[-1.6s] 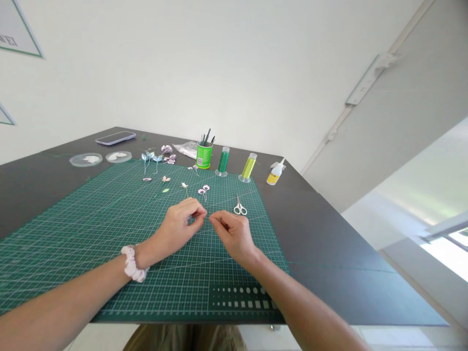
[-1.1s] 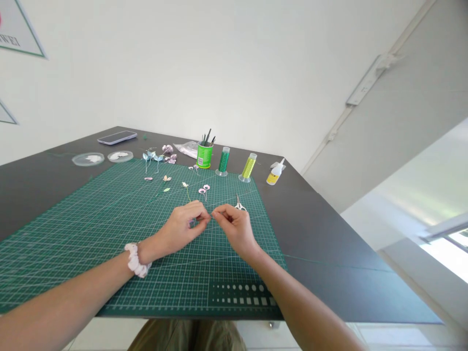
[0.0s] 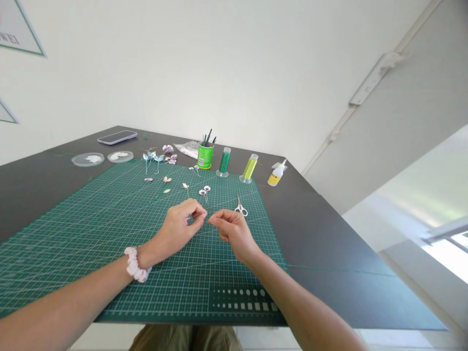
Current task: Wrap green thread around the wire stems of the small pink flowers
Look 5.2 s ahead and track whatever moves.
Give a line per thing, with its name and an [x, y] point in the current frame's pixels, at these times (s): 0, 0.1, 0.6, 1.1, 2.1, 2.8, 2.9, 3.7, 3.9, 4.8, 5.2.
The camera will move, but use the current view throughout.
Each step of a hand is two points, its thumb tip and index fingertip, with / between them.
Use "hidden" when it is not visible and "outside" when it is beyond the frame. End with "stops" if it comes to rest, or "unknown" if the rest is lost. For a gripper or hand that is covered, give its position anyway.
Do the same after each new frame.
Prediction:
left hand: [202, 214]/[201, 223] [201, 213]/[202, 222] [205, 216]/[206, 226] [206, 216]/[205, 225] [208, 220]/[206, 230] [202, 212]/[201, 221] [202, 212]/[201, 221] [206, 219]/[206, 229] [208, 221]/[207, 231] [203, 215]/[202, 225] [207, 220]/[207, 231]

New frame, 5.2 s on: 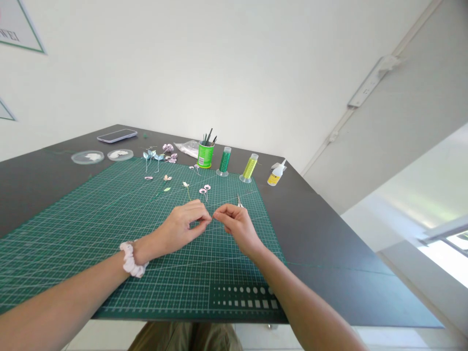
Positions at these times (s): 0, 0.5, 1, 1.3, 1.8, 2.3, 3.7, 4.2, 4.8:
small pink flower sprig with wire stem and green thread: [209, 218] [204, 211] [207, 216] [209, 219] [206, 213] [205, 211] [202, 208] [201, 208] [209, 227]
left hand: [208, 218]/[208, 228] [203, 210]/[202, 220] [205, 214]/[205, 224] [208, 218]/[208, 228] [205, 212]/[203, 221] [203, 211]/[202, 220] [200, 206]/[199, 216] [200, 207]/[199, 216] [209, 227]/[207, 237]
right hand: [212, 214]/[215, 221] [211, 219]/[212, 224] [216, 216]/[213, 225] [214, 214]/[215, 223] [211, 220]/[212, 225] [213, 217]/[213, 228] [208, 221]/[211, 231] [217, 215]/[213, 224] [219, 209]/[221, 216]

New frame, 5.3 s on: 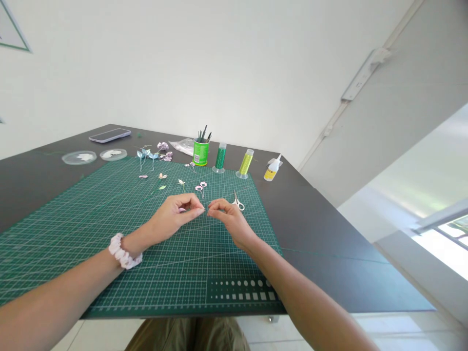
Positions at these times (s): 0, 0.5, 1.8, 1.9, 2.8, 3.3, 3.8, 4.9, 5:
small pink flower sprig with wire stem and green thread: [201, 209] [193, 198] [202, 215] [203, 216] [198, 205] [195, 201] [196, 204] [203, 216] [202, 212]
left hand: [203, 210]/[198, 218] [195, 199]/[192, 205] [201, 215]/[199, 225] [202, 218]/[200, 228] [201, 204]/[196, 212] [197, 201]/[194, 207] [195, 204]/[193, 213] [205, 215]/[203, 224] [202, 209]/[201, 218]
right hand: [208, 212]/[210, 217] [207, 212]/[209, 217] [218, 202]/[213, 210] [219, 201]/[214, 209] [206, 213]/[207, 220] [201, 219]/[201, 230] [205, 214]/[203, 227] [201, 215]/[206, 223] [198, 218]/[204, 226]

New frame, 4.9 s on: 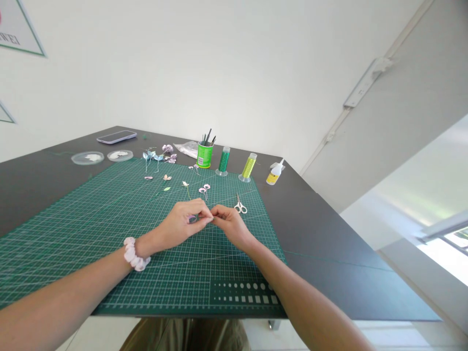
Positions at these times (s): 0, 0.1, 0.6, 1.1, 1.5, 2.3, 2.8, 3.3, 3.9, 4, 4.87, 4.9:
small pink flower sprig with wire stem and green thread: [208, 217] [207, 213] [200, 204] [208, 217] [209, 219] [199, 203] [208, 219] [207, 215] [202, 207] [202, 208] [208, 219] [208, 218]
left hand: [210, 217]/[209, 225] [208, 211]/[206, 220] [199, 204]/[199, 211] [208, 216]/[206, 224] [211, 220]/[209, 229] [200, 202]/[198, 209] [207, 219]/[206, 227] [210, 217]/[204, 224] [204, 206]/[201, 213] [203, 208]/[200, 215] [211, 220]/[206, 227] [211, 219]/[206, 226]
right hand: [206, 216]/[210, 225] [203, 220]/[208, 227] [205, 222]/[207, 232] [218, 208]/[216, 220] [217, 207]/[219, 215] [210, 216]/[212, 225] [216, 210]/[217, 222] [211, 215]/[212, 222] stops

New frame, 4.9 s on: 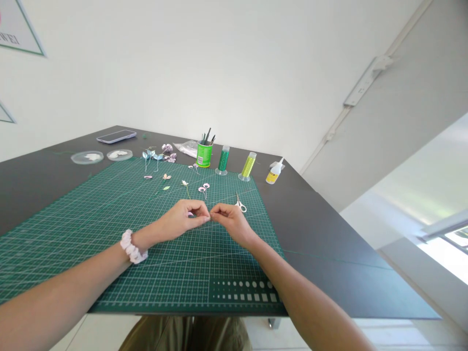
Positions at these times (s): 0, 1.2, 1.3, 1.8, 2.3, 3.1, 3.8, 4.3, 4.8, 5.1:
small pink flower sprig with wire stem and green thread: [207, 216] [205, 214] [206, 216] [206, 213] [202, 203] [207, 216] [210, 211] [203, 207] [196, 217] [195, 226]
left hand: [210, 217]/[205, 225] [205, 216]/[202, 222] [207, 216]/[203, 223] [209, 214]/[203, 218] [205, 203]/[201, 207] [209, 216]/[205, 222] [214, 215]/[209, 220] [208, 208]/[203, 214] [201, 221]/[198, 224] [202, 229]/[198, 231]
right hand: [209, 215]/[210, 222] [213, 210]/[214, 216] [213, 208]/[215, 215] [211, 212]/[214, 217] [205, 221]/[207, 228] [218, 202]/[220, 211] [208, 211]/[213, 218] [214, 210]/[214, 217] [204, 230]/[204, 244] [206, 237]/[201, 248]

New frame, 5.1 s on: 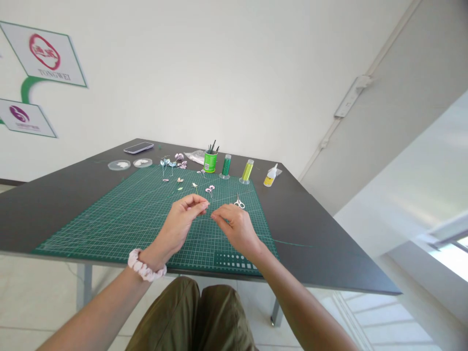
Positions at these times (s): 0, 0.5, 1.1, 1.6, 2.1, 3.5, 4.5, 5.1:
small pink flower sprig with wire stem and green thread: [206, 204] [200, 207] [203, 223] [197, 240] [188, 223] [200, 217] [200, 206] [199, 209]
left hand: [210, 205]/[208, 208] [201, 209]/[201, 212] [203, 224]/[204, 232] [199, 239]/[198, 250] [190, 225]/[191, 231] [202, 223]/[201, 232] [203, 207]/[204, 216] [201, 209]/[200, 220]
right hand: [212, 215]/[209, 223] [212, 226]/[210, 241] [215, 215]/[221, 234] [200, 210]/[209, 222] [194, 226]/[205, 227] [196, 206]/[204, 212] [207, 204]/[207, 217] [205, 189]/[210, 198]

